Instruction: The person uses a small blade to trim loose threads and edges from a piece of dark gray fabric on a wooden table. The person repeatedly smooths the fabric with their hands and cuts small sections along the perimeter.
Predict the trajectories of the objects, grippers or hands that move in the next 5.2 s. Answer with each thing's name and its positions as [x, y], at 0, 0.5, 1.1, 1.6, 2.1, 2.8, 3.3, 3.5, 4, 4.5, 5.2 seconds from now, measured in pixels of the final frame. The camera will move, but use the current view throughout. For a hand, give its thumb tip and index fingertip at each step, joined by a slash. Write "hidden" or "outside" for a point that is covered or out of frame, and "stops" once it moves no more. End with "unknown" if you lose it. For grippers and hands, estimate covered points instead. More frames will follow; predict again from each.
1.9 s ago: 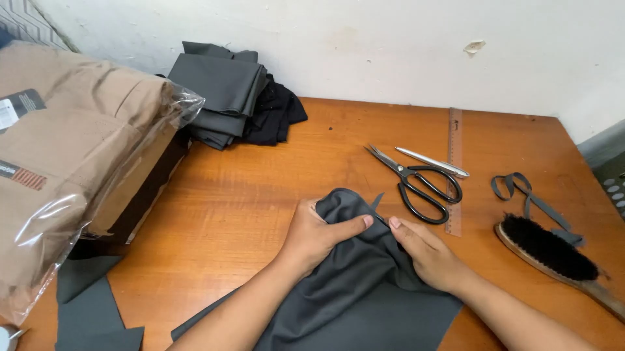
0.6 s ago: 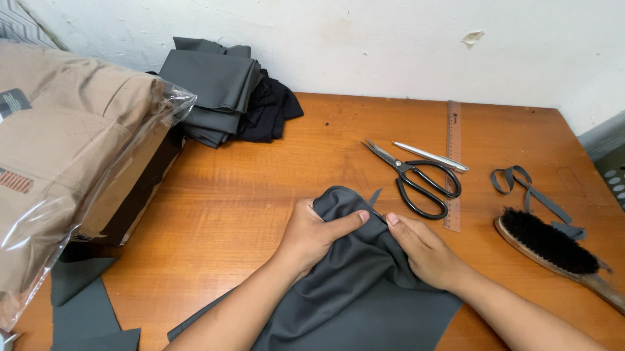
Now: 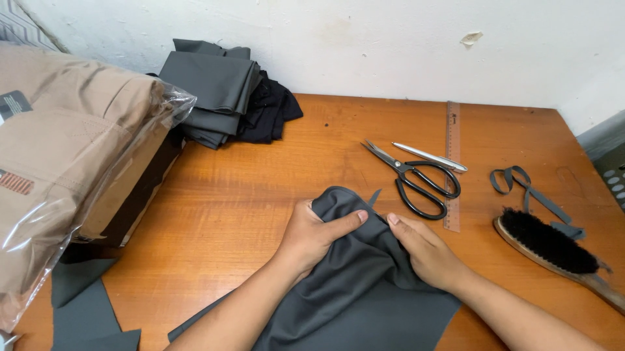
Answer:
right hand: [389, 213]/[393, 247] [392, 215]/[385, 247] [391, 215]/[366, 239] [390, 216]/[364, 235] [388, 215]/[362, 239] [389, 215]/[367, 238] [387, 214]/[371, 250] [387, 215]/[368, 242] [387, 214]/[366, 248] [387, 216]/[382, 251] [389, 214]/[370, 238]

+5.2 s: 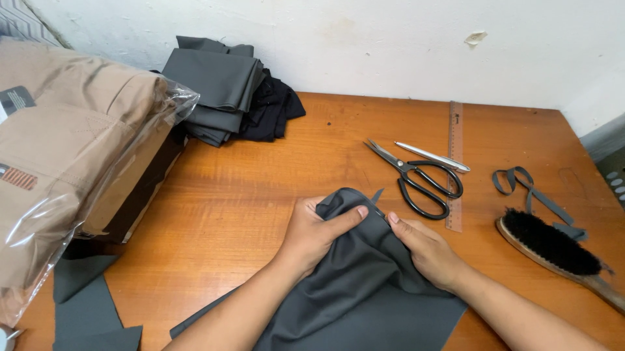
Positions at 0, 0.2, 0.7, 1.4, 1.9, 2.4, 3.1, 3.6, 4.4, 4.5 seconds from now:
left hand: [365, 210]/[363, 215] [369, 214]/[367, 217] [369, 213]/[365, 220] [365, 210]/[352, 222] [372, 218]/[366, 227] [373, 221]/[366, 229] [368, 214]/[367, 222] [370, 216]/[359, 228] stops
right hand: [391, 213]/[372, 237] [393, 213]/[373, 234] [392, 213]/[374, 236] [391, 211]/[385, 246] [393, 211]/[381, 244] [392, 209]/[374, 246] [391, 209]/[369, 243] [391, 210]/[369, 239] stops

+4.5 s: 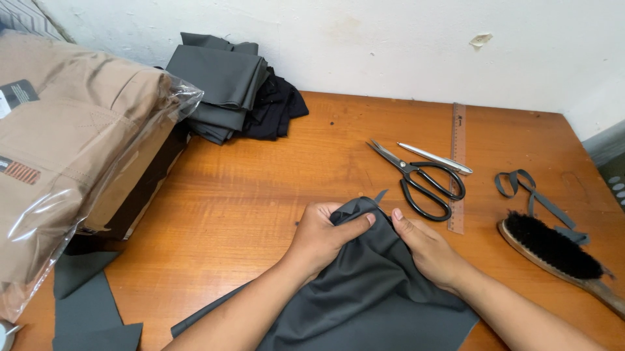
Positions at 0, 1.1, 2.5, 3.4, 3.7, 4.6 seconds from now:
left hand: [373, 216]/[361, 231] [372, 215]/[366, 226] [372, 217]/[360, 230] [371, 215]/[365, 226] [368, 207]/[370, 210] [369, 213]/[371, 215]

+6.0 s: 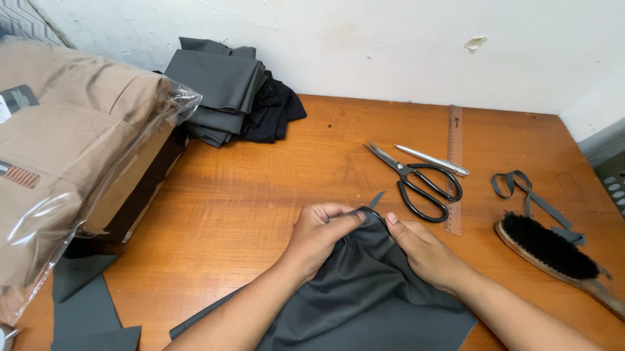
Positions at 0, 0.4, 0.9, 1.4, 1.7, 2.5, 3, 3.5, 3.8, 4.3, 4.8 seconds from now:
left hand: [363, 215]/[368, 219] [355, 202]/[357, 219] [364, 211]/[368, 215] [363, 216]/[366, 227] [364, 218]/[365, 227] [365, 222]/[362, 233] [367, 223]/[365, 234] [370, 226]/[367, 239] [371, 228]/[371, 237] [374, 232]/[378, 235] [376, 234]/[374, 243]
right hand: [390, 210]/[372, 250] [387, 212]/[357, 240] [386, 214]/[375, 256] [385, 217]/[369, 256] [384, 219]/[362, 250] [385, 218]/[377, 256] [385, 216]/[394, 254] [385, 218]/[358, 249] [384, 218]/[359, 250] [385, 217]/[380, 256] [384, 218]/[390, 256]

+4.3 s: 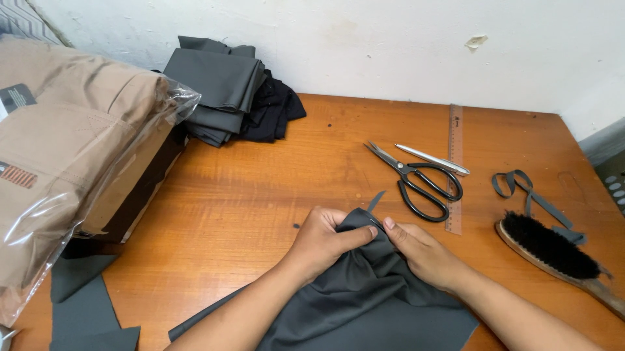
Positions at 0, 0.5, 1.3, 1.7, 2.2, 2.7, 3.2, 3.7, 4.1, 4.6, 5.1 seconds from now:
large dark gray fabric piece: [365, 295] [366, 297] [367, 298] [367, 299] [368, 300] [368, 301] [369, 301] [357, 278] [338, 262] [343, 270] [348, 260]
small thread snips: [379, 223] [378, 223] [376, 223] [377, 224] [377, 224] [375, 225] [377, 223] [420, 202] [427, 204] [427, 203] [436, 188]
left hand: [375, 231]/[379, 235] [377, 234]/[374, 243] [380, 240]/[376, 250] [382, 242]/[379, 250] [383, 245]/[382, 250] [385, 248]/[388, 249] [384, 248]/[383, 254] [343, 178]/[341, 191] [295, 156]/[297, 153] [325, 172]/[324, 175] [307, 164]/[302, 158]
right hand: [386, 217]/[381, 256] [385, 218]/[391, 256] [384, 219]/[384, 257] [383, 219]/[385, 258] [384, 219]/[391, 256] [383, 220]/[391, 257] [385, 219]/[390, 256] [397, 221]/[413, 222] [395, 230]/[429, 214] [389, 233]/[426, 218] [395, 208]/[431, 208]

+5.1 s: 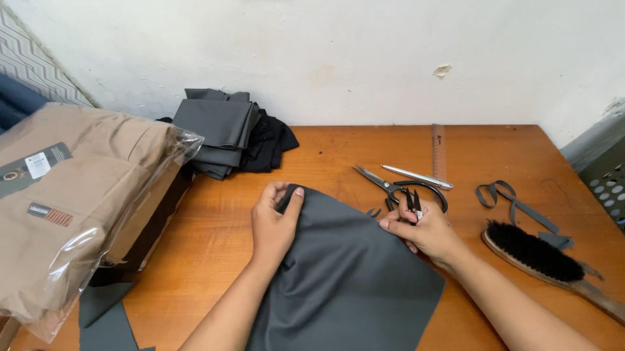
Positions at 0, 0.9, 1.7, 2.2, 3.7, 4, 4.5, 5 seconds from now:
large dark gray fabric piece: [340, 276] [337, 291] [329, 299] [328, 289] [333, 295] stops
small thread snips: [414, 204] [416, 214] [408, 233] [408, 240] [399, 234] [409, 231] [397, 239] [395, 242]
left hand: [297, 190]/[293, 186] [388, 295]/[339, 222] [385, 281]/[354, 231] [378, 281]/[341, 218] [383, 291]/[346, 220] [381, 303]/[349, 222] [383, 313]/[351, 221] [383, 312]/[351, 221]
right hand: [381, 225]/[412, 222] [391, 225]/[423, 225] [387, 245]/[389, 246] [393, 256]/[414, 250] [395, 251]/[395, 251] [409, 250]/[410, 249] [384, 254]/[387, 255] [386, 256]/[391, 258]

